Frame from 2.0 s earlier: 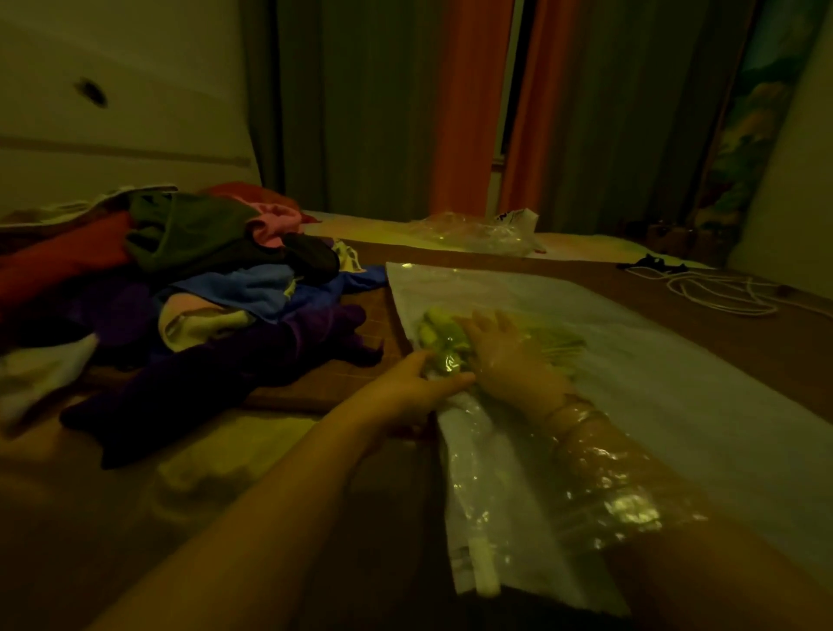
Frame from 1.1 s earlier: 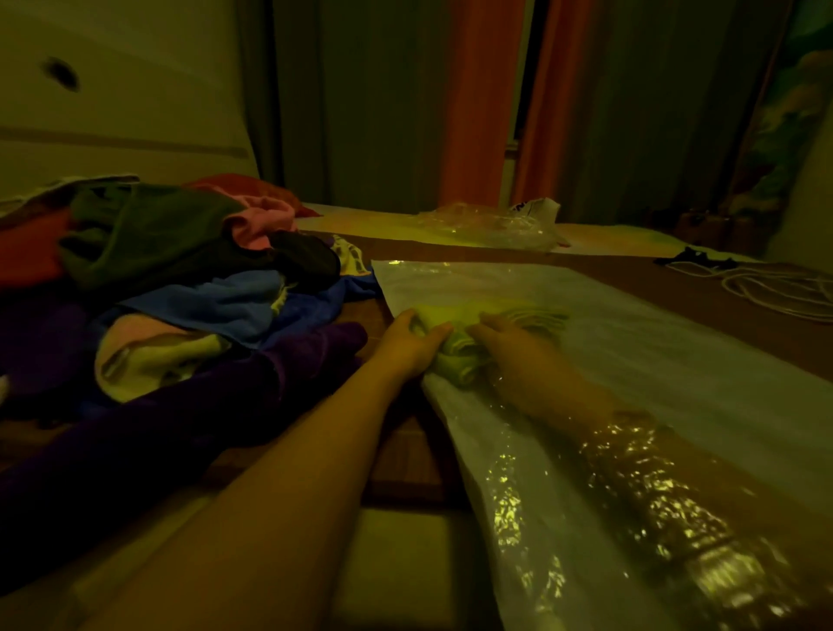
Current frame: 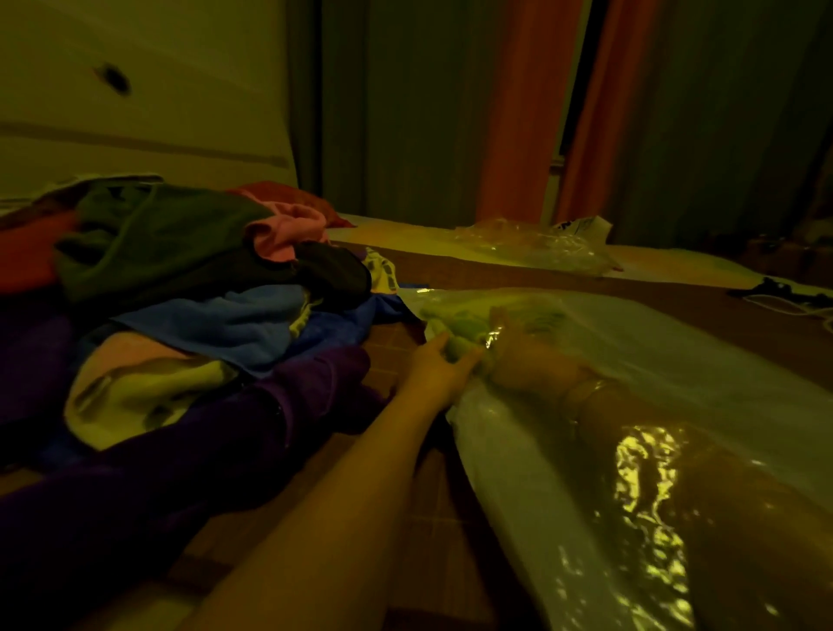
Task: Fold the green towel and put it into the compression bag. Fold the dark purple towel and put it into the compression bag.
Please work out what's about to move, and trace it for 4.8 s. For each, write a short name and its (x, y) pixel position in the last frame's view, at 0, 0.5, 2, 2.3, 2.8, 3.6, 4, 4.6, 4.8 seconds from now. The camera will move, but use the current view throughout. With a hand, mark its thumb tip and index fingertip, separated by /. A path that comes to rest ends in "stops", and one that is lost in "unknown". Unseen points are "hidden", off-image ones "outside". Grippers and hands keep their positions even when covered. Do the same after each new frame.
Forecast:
light green towel: (489, 325) (488, 320) (489, 374) stops
clear plastic compression bag: (644, 436) (652, 439) outside stops
dark purple towel: (189, 462) (189, 462) (189, 462) (189, 482) outside outside outside outside outside
left hand: (480, 344)/(443, 327) (472, 348)/(440, 329) outside/(41, 576) outside unknown
right hand: (484, 365)/(497, 319) (473, 367)/(492, 321) outside outside outside unknown

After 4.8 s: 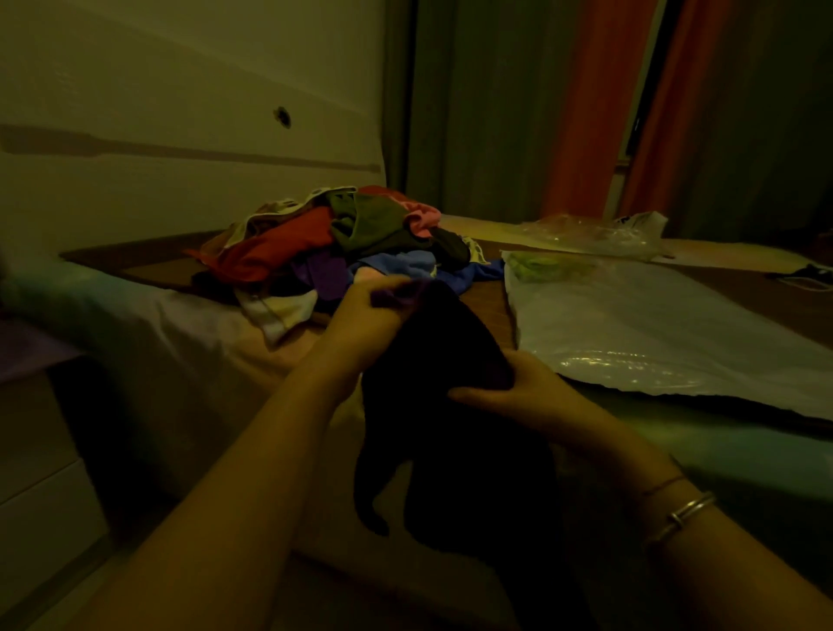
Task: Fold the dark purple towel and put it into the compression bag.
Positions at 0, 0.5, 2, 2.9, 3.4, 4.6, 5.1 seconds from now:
dark purple towel: (458, 436) (438, 426) (446, 449) (473, 439) (442, 459) (485, 453) (430, 452)
left hand: (428, 286)/(434, 293) (376, 327)/(365, 299) (449, 326)/(455, 311) (449, 320)/(443, 299) (473, 309)/(454, 274) (476, 314)/(484, 309) (413, 306)/(432, 303)
right hand: (457, 395)/(451, 373) (518, 353)/(524, 338) (484, 359)/(459, 311) (483, 320)/(478, 327) (484, 328)/(472, 328) (481, 309)/(474, 323) (478, 383)/(466, 387)

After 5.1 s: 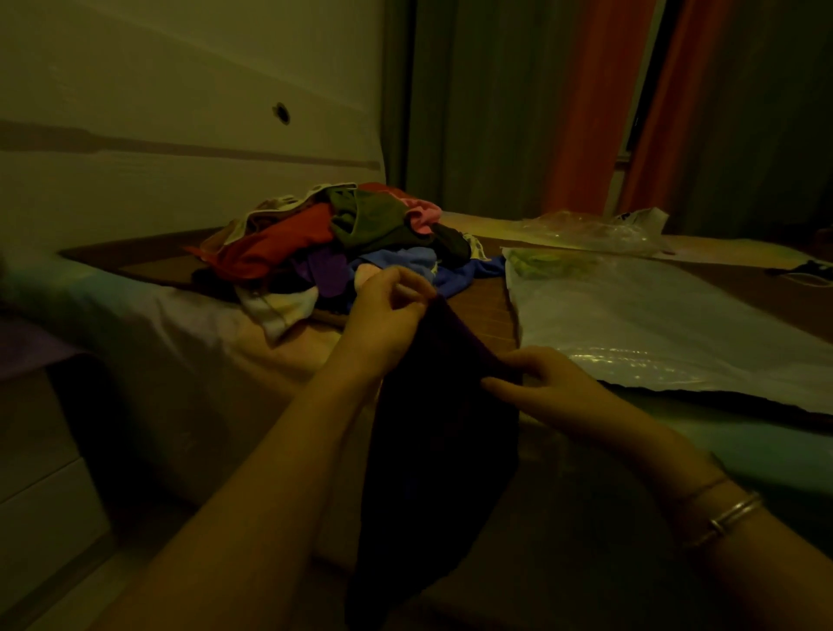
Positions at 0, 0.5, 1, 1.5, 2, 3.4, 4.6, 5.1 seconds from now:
dark purple towel: (433, 449) (424, 422) (446, 432) (482, 465) (458, 457) (490, 412) (621, 403) (688, 436)
left hand: (415, 302)/(435, 299) (370, 297)/(379, 285) (396, 316)/(387, 288) (474, 325)/(489, 304) (472, 308)/(479, 304) (471, 309)/(456, 321) (592, 368)/(585, 367) (685, 397)/(640, 377)
right hand: (481, 379)/(469, 383) (517, 407)/(504, 388) (552, 370)/(570, 366) (486, 354)/(478, 326) (467, 321)/(474, 316) (521, 321)/(500, 321) (660, 364)/(660, 328) (730, 391)/(718, 372)

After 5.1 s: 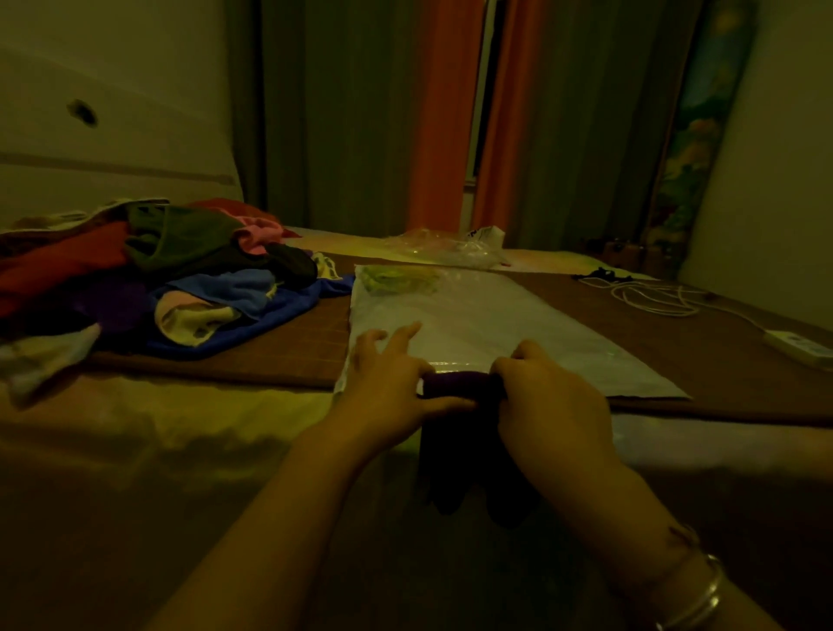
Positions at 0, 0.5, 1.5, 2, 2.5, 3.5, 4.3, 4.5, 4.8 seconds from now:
clear plastic compression bag: (488, 334) (496, 325) (505, 369) (512, 391) (488, 380) (454, 366) (488, 369) stops
dark purple towel: (471, 436) (487, 376) (439, 403) (405, 365) (380, 337) (357, 287) (386, 287) stops
left hand: (467, 400)/(440, 385) (471, 353)/(452, 316) (341, 346)/(319, 354) (386, 381)/(369, 402) (340, 329)/(337, 337) (327, 321)/(329, 324) (319, 306)/(321, 311) (311, 324)/(315, 328) (273, 359)/(285, 357)
right hand: (494, 390)/(487, 374) (500, 353)/(488, 320) (451, 349)/(453, 361) unknown

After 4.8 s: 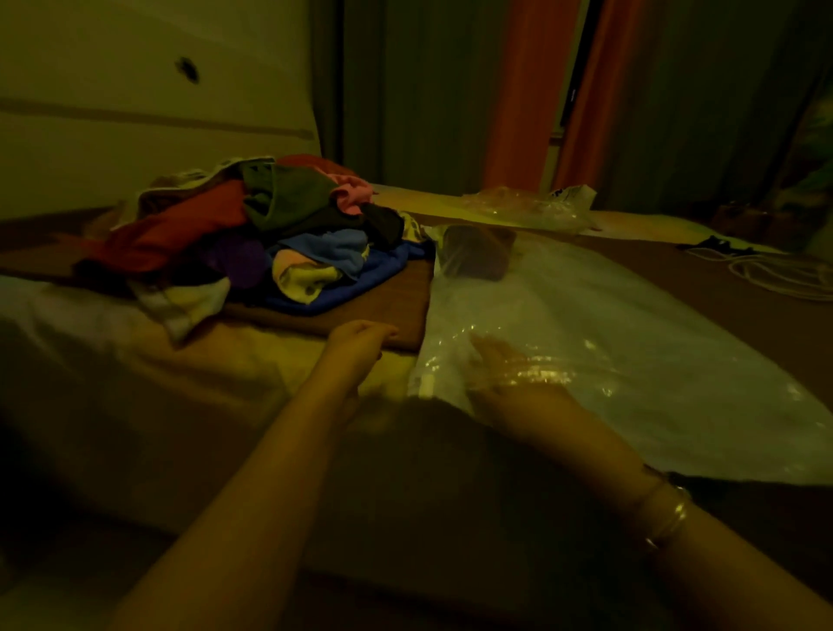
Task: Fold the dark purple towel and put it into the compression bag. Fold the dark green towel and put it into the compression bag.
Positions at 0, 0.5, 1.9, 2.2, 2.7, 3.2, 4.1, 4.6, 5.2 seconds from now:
dark green towel: (286, 194) (286, 194) (299, 192) (294, 247) (342, 341) (332, 435) (335, 431) (320, 442) (271, 442)
left hand: (387, 326)/(397, 324) (288, 345)/(304, 345) (164, 319)/(169, 318) (214, 309)/(207, 299) (333, 377)/(348, 353) (231, 311)/(238, 325) (272, 289)/(308, 304) (301, 344)/(294, 308) (218, 340)/(226, 335)
right hand: (466, 374)/(471, 349) (365, 335)/(391, 370) (302, 201)/(301, 200) (312, 239)/(300, 240) (354, 325)/(338, 324) (351, 331)/(360, 340) (385, 284)/(388, 304) (331, 272)/(325, 280) (283, 392)/(301, 374)

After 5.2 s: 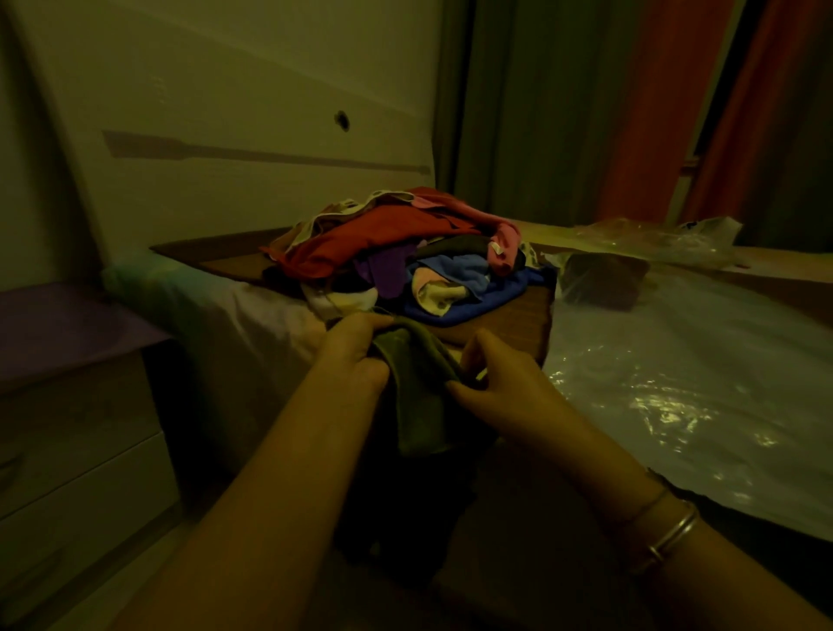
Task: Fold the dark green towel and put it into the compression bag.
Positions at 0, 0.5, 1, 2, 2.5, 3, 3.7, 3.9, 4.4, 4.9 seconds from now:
dark green towel: (416, 429) (423, 439) (422, 437) (494, 440) (450, 435) (484, 437) (450, 444) (463, 450) (472, 456) (421, 475)
left hand: (401, 331)/(412, 326) (405, 360)/(412, 323) (414, 359)/(414, 326) (465, 345)/(468, 343) (475, 321)/(475, 329) (453, 301)/(431, 287) (453, 308)/(455, 309) (454, 309)/(459, 307) (458, 312)/(467, 294) (422, 310)/(442, 314)
right hand: (445, 382)/(461, 368) (414, 413)/(448, 399) (434, 390)/(450, 393) (483, 333)/(492, 332) (481, 322)/(491, 323) (488, 301)/(476, 291) (453, 323)/(470, 319) (463, 316)/(472, 315) (475, 313)/(482, 318) (462, 415)/(473, 421)

